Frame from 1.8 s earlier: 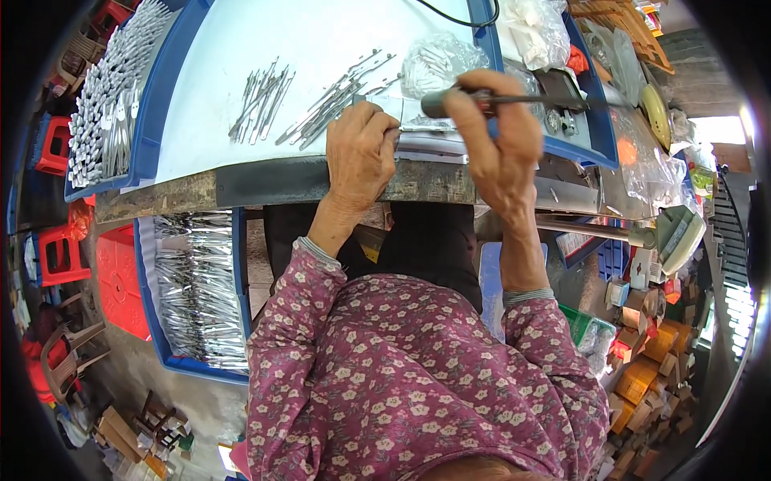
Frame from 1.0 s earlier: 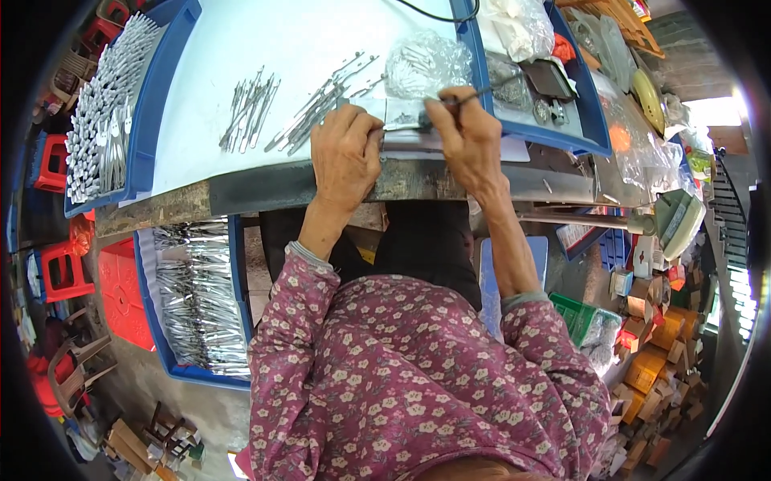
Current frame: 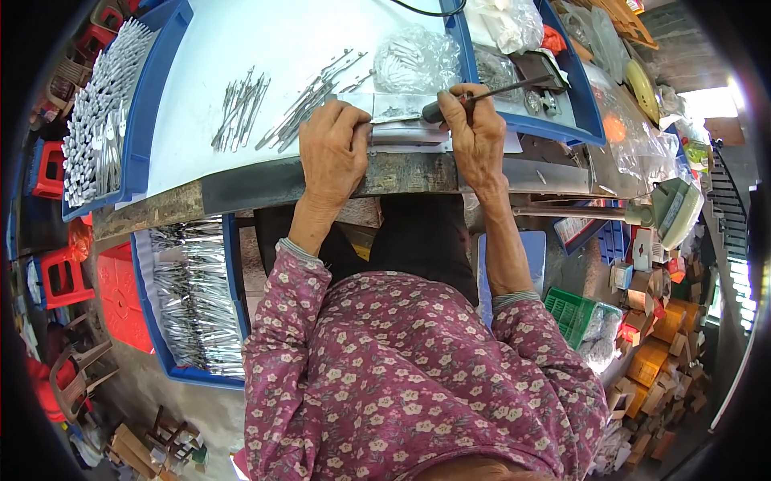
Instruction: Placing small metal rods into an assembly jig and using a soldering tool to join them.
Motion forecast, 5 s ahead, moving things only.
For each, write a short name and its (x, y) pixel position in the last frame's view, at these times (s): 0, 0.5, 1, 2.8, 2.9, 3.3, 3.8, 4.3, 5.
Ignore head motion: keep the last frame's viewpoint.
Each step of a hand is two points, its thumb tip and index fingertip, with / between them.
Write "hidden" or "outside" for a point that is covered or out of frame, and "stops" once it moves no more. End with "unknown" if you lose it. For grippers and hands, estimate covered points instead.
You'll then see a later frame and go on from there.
black-handled screwdriver-like tool: (484, 95) (438, 99) (492, 58) (443, 25) (443, 24) (444, 52) (455, 57) (445, 65) (396, 86)
slim silver metal rod: (385, 121) (383, 121) (402, 119) hidden hidden hidden hidden hidden hidden
slim silver metal rod: hidden hidden hidden hidden hidden (315, 100) (379, 115) (379, 116) (371, 119)
small white plastic piece: hidden hidden hidden (415, 46) (415, 46) (417, 53) (419, 60) (406, 76) hidden
left hand: (366, 127)/(365, 124) (366, 128)/(365, 125) (388, 127)/(390, 117) (270, 136)/(266, 129) (269, 134)/(266, 128) (299, 114)/(295, 105) (367, 124)/(368, 112) (368, 123)/(368, 113) (358, 127)/(364, 102)
right hand: (440, 98)/(452, 94) (412, 105)/(427, 95) (452, 60)/(460, 62) (421, 33)/(422, 37) (421, 35)/(422, 38) (419, 57)/(411, 53) (418, 71)/(414, 57) (409, 80)/(411, 77) (396, 110)/(394, 105)

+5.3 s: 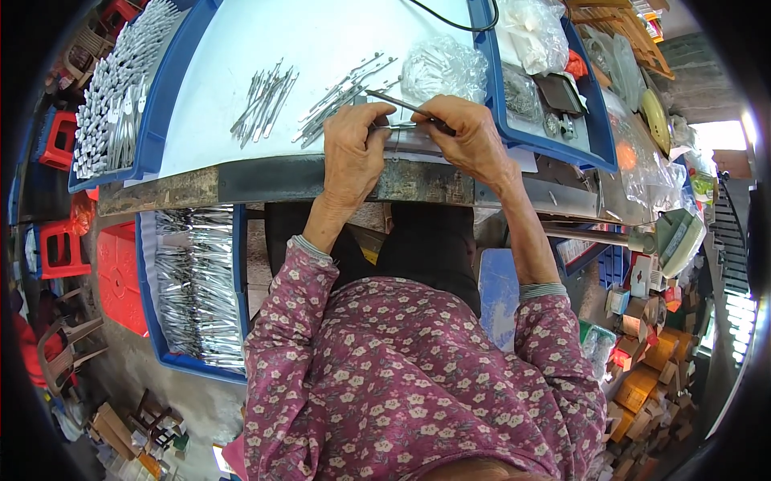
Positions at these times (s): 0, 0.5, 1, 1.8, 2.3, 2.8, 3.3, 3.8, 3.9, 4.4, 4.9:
black-handled screwdriver-like tool: (412, 109) (415, 114) (409, 121) (408, 117) (449, 93) (458, 106) (465, 118) (466, 126) (455, 150) (442, 166) (451, 160)
left hand: (384, 132)/(392, 110) (386, 132)/(390, 113) (385, 132)/(391, 111) (380, 134)/(377, 127) stops
right hand: (426, 122)/(420, 115) (427, 126)/(422, 118) (434, 132)/(422, 122) (427, 132)/(420, 124) (421, 120)/(420, 111) (422, 117)/(417, 109) (435, 126)/(429, 111) (433, 134)/(431, 121) (419, 158)/(420, 146) (414, 172)/(418, 158) (419, 174)/(431, 155)

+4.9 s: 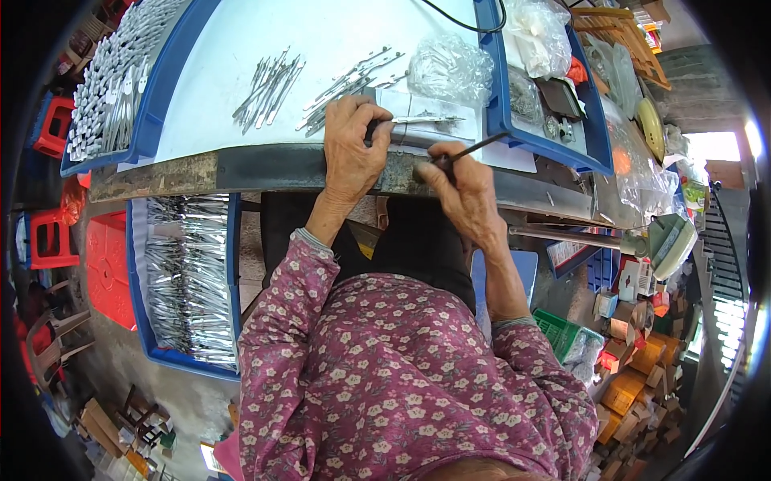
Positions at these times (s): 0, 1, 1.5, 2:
black-handled screwdriver-like tool: (457, 156) (464, 90) (492, 98) (560, 114)
right hand: (424, 168)/(436, 150) (423, 99)/(437, 90) (446, 99)/(459, 92) (479, 96)/(491, 88)

